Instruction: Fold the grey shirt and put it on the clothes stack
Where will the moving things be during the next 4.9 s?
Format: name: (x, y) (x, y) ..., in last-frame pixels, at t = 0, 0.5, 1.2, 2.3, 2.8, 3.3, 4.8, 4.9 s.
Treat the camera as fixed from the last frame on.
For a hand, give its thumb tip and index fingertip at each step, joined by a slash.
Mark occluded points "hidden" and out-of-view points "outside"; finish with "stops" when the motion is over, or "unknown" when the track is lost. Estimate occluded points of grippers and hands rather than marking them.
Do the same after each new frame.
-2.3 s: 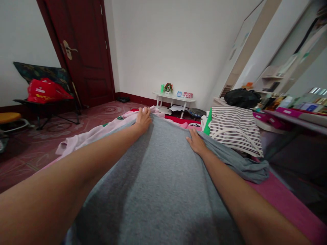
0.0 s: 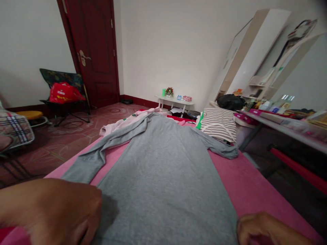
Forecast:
grey long-sleeved shirt with black lettering: hidden (176, 161) hidden (157, 165) (161, 165) (165, 167) (178, 157) (180, 151)

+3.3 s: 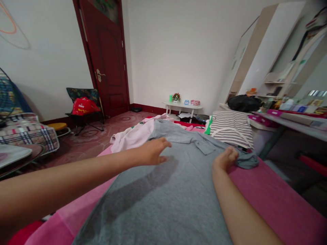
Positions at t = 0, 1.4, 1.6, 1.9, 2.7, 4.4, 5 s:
grey long-sleeved shirt with black lettering: (171, 177) (186, 165) (187, 159) (185, 163) (183, 161) (190, 164) (188, 164)
right hand: (229, 148)/(228, 146) (196, 132)/(197, 128) (202, 131)/(197, 133) (207, 130)/(201, 134) (170, 125)/(171, 122) (252, 108)/(256, 107) (235, 109)/(237, 106)

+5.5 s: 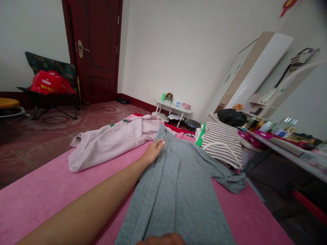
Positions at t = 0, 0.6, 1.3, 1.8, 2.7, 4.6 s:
grey long-sleeved shirt with black lettering: (176, 187) (176, 178) (178, 180) (178, 180) (179, 190) (165, 186)
left hand: (165, 143)/(165, 141) (163, 156)/(165, 144) (159, 148)/(165, 144) (173, 147)/(168, 137) (173, 171)/(173, 159) (152, 140)/(156, 143)

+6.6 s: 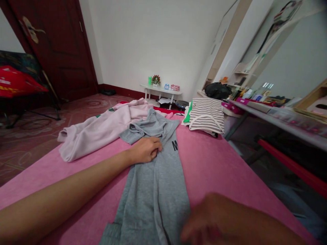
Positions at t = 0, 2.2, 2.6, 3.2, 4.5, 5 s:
grey long-sleeved shirt with black lettering: (156, 169) (159, 151) (158, 149) (159, 153) (158, 149) (160, 162)
left hand: (154, 151)/(162, 151) (176, 236)/(160, 219) (172, 219)/(163, 206) (175, 146)/(171, 143) (173, 140)/(171, 137) (173, 147)/(173, 139)
right hand: (184, 211)/(182, 213) (180, 130)/(175, 129) (173, 139)/(169, 134) (181, 122)/(178, 122) unknown

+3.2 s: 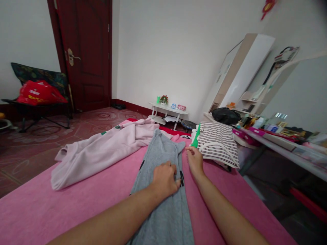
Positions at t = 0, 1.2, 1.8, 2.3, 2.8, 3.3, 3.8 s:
grey long-sleeved shirt with black lettering: (161, 187) (161, 182) (161, 200) (152, 221) (168, 212) (166, 167) (153, 234)
left hand: (181, 182)/(176, 175) (179, 173)/(177, 168) (179, 183)/(178, 170) outside/(141, 236) (145, 184)/(145, 187) (156, 171)/(158, 169) outside

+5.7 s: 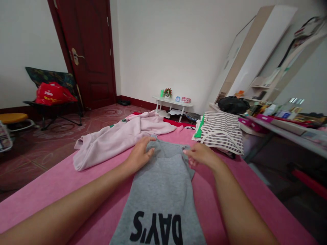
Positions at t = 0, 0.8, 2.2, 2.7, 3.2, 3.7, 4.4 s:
grey long-sleeved shirt with black lettering: (162, 197) (163, 198) (168, 182) (166, 183) (167, 181) (162, 178) (173, 162)
left hand: (156, 150)/(158, 141) (163, 150)/(156, 142) (159, 148)/(152, 140) (150, 159)/(155, 151) (163, 151)/(162, 143) unknown
right hand: (183, 152)/(188, 158) (185, 162)/(183, 159) (186, 157)/(184, 148) (183, 157)/(181, 150) (168, 153)/(169, 146) (133, 228)/(141, 186) (184, 150)/(181, 144)

